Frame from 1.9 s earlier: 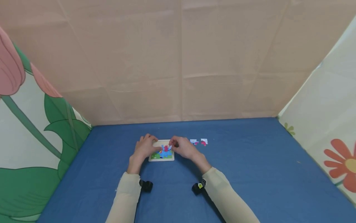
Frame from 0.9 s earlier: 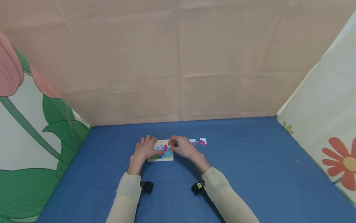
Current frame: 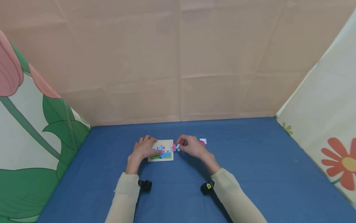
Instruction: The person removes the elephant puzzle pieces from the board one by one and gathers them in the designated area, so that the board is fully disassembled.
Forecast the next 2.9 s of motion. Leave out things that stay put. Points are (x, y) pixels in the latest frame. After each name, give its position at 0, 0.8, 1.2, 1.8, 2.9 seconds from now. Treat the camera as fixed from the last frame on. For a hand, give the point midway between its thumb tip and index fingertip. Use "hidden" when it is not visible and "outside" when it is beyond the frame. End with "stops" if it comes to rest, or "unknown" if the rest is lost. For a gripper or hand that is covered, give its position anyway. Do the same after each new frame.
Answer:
pink and blue puzzle piece: (176, 147) (182, 147) (188, 146) (196, 146) hidden
right hand: (185, 146) (191, 146) (197, 145) (206, 144) unknown

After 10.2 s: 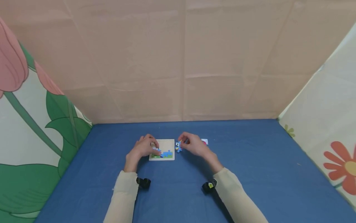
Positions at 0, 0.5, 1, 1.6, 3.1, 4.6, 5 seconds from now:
elephant eye puzzle piece: (179, 147) (184, 146) (191, 147) (194, 150) stops
right hand: (186, 143) (192, 143) (198, 144) (202, 146) (196, 147) (172, 148) (167, 149)

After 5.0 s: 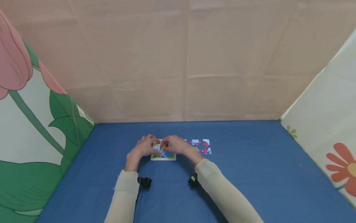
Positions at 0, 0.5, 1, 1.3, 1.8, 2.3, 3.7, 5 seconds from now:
light blue puzzle piece: (157, 148) (157, 149) (157, 149) (157, 148) (157, 148) (159, 148) (173, 147) (185, 151)
right hand: (168, 149) (165, 150) (165, 150) (166, 150) (166, 150) (168, 147) (182, 145) (193, 149)

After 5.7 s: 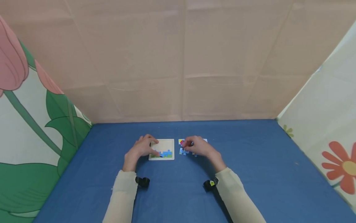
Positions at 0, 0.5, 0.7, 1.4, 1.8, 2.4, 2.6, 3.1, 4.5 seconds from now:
blue and green corner puzzle piece: (169, 154) (169, 154) (169, 154) (169, 154) (169, 154) (169, 153) (169, 152) (169, 152) (182, 152)
right hand: (191, 149) (189, 151) (186, 150) (176, 153) (176, 153) (176, 153) (176, 153) (176, 150) (189, 148)

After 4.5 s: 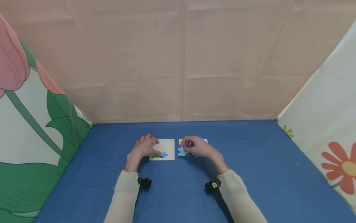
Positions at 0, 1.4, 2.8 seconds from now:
blue and green corner puzzle piece: (182, 152) (200, 154) (207, 160)
right hand: (189, 148) (207, 151) unknown

